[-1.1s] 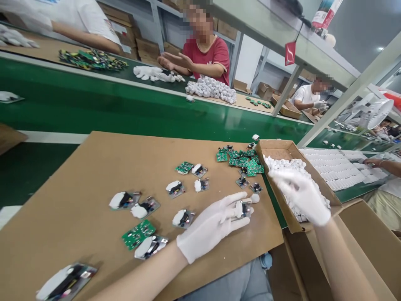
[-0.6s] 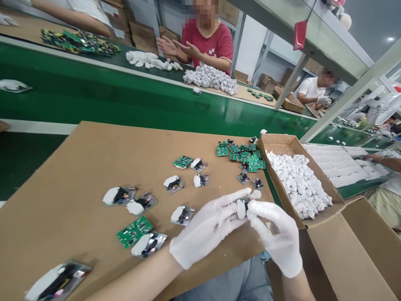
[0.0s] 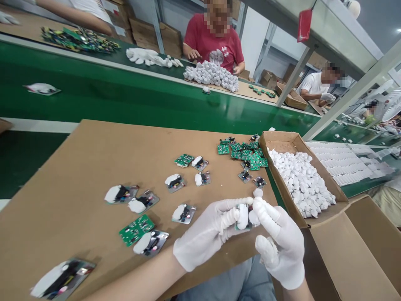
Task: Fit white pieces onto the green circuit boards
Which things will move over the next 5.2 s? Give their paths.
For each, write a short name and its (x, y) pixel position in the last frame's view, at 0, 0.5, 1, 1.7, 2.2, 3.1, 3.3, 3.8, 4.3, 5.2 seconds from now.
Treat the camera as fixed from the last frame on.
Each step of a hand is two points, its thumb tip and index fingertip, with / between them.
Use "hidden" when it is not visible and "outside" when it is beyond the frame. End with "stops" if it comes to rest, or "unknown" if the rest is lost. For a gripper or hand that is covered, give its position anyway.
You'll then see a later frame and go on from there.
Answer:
small green circuit board with white pad: (246, 217) (245, 220) (250, 221) (245, 223) (244, 228) (243, 224) (243, 223) (249, 223) (240, 224) (244, 220)
white putty piece: (254, 217) (252, 221) (253, 225) (244, 225) (245, 227) (246, 227) (246, 226) (253, 224) (247, 225) (250, 220)
left hand: (243, 210)/(252, 218) (245, 213)/(246, 225) (244, 205)/(257, 204) (256, 226)/(254, 218) (252, 212)/(249, 227) (259, 240)/(260, 220) (258, 234)/(262, 215) (250, 211)/(260, 208) (239, 212)/(254, 218) (234, 209)/(240, 230)
right hand: (258, 236)/(257, 204) (252, 254)/(259, 206) (248, 226)/(264, 195) (241, 233)/(247, 198) (247, 237)/(250, 212) (244, 235)/(252, 206) (243, 235)/(244, 213) (255, 239)/(259, 206) (249, 236)/(248, 208) (250, 236)/(248, 200)

